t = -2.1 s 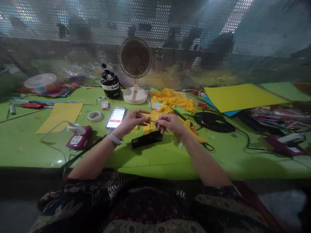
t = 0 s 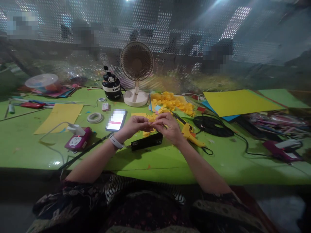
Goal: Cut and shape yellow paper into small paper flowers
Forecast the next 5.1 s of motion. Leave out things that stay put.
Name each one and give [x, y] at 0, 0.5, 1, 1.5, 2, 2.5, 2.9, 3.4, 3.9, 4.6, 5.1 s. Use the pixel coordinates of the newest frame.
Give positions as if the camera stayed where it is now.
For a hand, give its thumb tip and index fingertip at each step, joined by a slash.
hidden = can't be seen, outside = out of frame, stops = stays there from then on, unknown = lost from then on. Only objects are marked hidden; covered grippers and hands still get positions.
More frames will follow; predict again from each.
black-handled scissors: hidden hidden hidden hidden hidden hidden hidden [160, 127] [158, 125] [163, 120] [158, 123]
small folded yellow paper piece: [151, 121] [154, 122] [154, 122] [154, 122] [153, 124] [152, 124] [152, 124] [147, 119] [145, 118] [145, 117] [147, 114]
left hand: [153, 124]/[151, 125] [154, 126]/[156, 125] [155, 126]/[155, 127] [155, 126]/[156, 127] [154, 129]/[153, 132] [155, 129]/[152, 132] [154, 129]/[150, 131] [151, 118]/[148, 120] [148, 116]/[145, 117] [147, 117]/[145, 116] [145, 113]/[143, 114]
right hand: [154, 125]/[152, 125] [153, 121]/[157, 123] [153, 121]/[157, 124] [152, 122]/[157, 125] [153, 125]/[158, 131] [153, 123]/[158, 129] [152, 123]/[158, 130] [168, 110]/[170, 118] [160, 132]/[162, 130] [163, 127]/[164, 125] [153, 128]/[158, 125]

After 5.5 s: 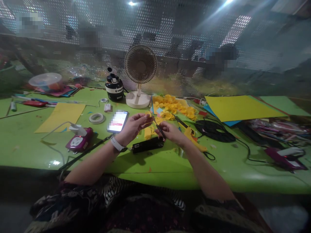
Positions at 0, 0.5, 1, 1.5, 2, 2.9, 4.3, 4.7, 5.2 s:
black-handled scissors: [158, 127] [158, 127] [158, 127] [157, 127] [157, 126] [158, 127] [158, 127] [158, 127] [167, 118]
right hand: [152, 133]/[159, 130] [152, 134]/[160, 130] [151, 132]/[161, 131] [152, 133]/[161, 131] [152, 132]/[160, 131] [152, 132]/[162, 132] [151, 131]/[162, 133] [151, 132]/[162, 133] [161, 121]/[169, 124]

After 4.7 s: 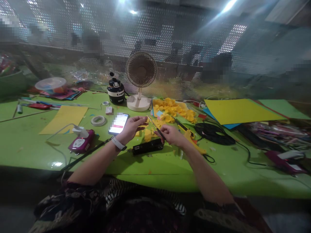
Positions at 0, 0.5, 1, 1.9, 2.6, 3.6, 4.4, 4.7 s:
black-handled scissors: [158, 129] [167, 121] [165, 123] [166, 125] [166, 126] hidden hidden [159, 125]
small folded yellow paper piece: [148, 120] [146, 118] [148, 122] [148, 123] [148, 125] [153, 125] [155, 122] [156, 131]
left hand: [148, 117]/[146, 120] [144, 116]/[145, 119] [146, 119]/[148, 120] [146, 121]/[149, 122] [151, 122]/[150, 126] [154, 123]/[152, 119] [154, 124]/[153, 121] [144, 117]/[144, 114]
right hand: [151, 134]/[162, 135] [161, 124]/[169, 127] [165, 128]/[169, 129] [166, 129]/[170, 130] [166, 130]/[171, 132] [150, 135]/[151, 135] [156, 127]/[158, 128] [155, 132]/[158, 134]

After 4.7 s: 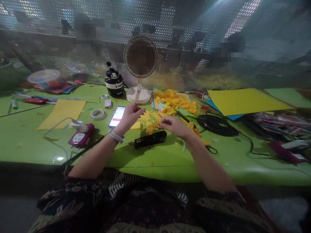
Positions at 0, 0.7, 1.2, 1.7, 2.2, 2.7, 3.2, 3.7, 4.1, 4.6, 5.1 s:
small folded yellow paper piece: [158, 124] [158, 124] [156, 117] [158, 117] [158, 119] [158, 118] [157, 117] [157, 117] [156, 117] [159, 117] [159, 119]
left hand: [145, 110]/[145, 106] [147, 127]/[148, 123] [156, 115]/[153, 115] [156, 117]/[154, 117] [156, 118]/[154, 117] [156, 118]/[154, 117] [156, 118]/[153, 117] [156, 117]/[153, 117] [157, 118]/[155, 114] [158, 118]/[156, 115] [159, 121]/[156, 124]
right hand: [157, 125]/[160, 127] [157, 126]/[160, 128] [157, 119]/[159, 122] [159, 119]/[163, 122] [160, 119]/[163, 121] [160, 119]/[164, 122] [160, 118]/[163, 120] [159, 119]/[163, 121] [159, 117]/[164, 118] [158, 119]/[163, 123] [157, 121]/[164, 125]

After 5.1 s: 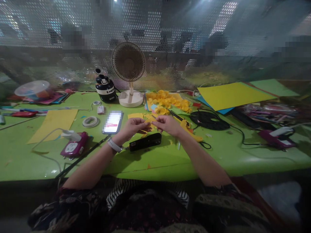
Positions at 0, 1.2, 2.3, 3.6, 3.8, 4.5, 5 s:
small folded yellow paper piece: [151, 121] [150, 122] [150, 121] [154, 125] [156, 128] [163, 147] [159, 143]
left hand: [151, 123]/[148, 125] [150, 122]/[149, 124] [150, 122]/[149, 125] [154, 128]/[151, 128] [155, 130]/[151, 130] [144, 131]/[143, 130] [144, 131]/[143, 130]
right hand: [149, 123]/[156, 126] [149, 122]/[156, 125] [149, 124]/[154, 124] [154, 127]/[157, 124] [156, 128]/[160, 125] [164, 147]/[165, 140] [161, 143]/[161, 137]

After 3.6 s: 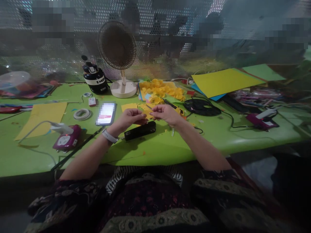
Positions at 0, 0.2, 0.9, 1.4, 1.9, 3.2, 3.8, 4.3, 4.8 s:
small folded yellow paper piece: [148, 113] [150, 116] [158, 134] [154, 132] [152, 130] stops
left hand: [148, 115]/[145, 117] [149, 118]/[146, 118] [138, 120]/[137, 119] [138, 120]/[137, 119] [142, 119]/[141, 118] unknown
right hand: [148, 115]/[152, 113] [150, 117]/[154, 113] [159, 134]/[160, 127] [156, 131]/[156, 125] [155, 130]/[155, 123] stops

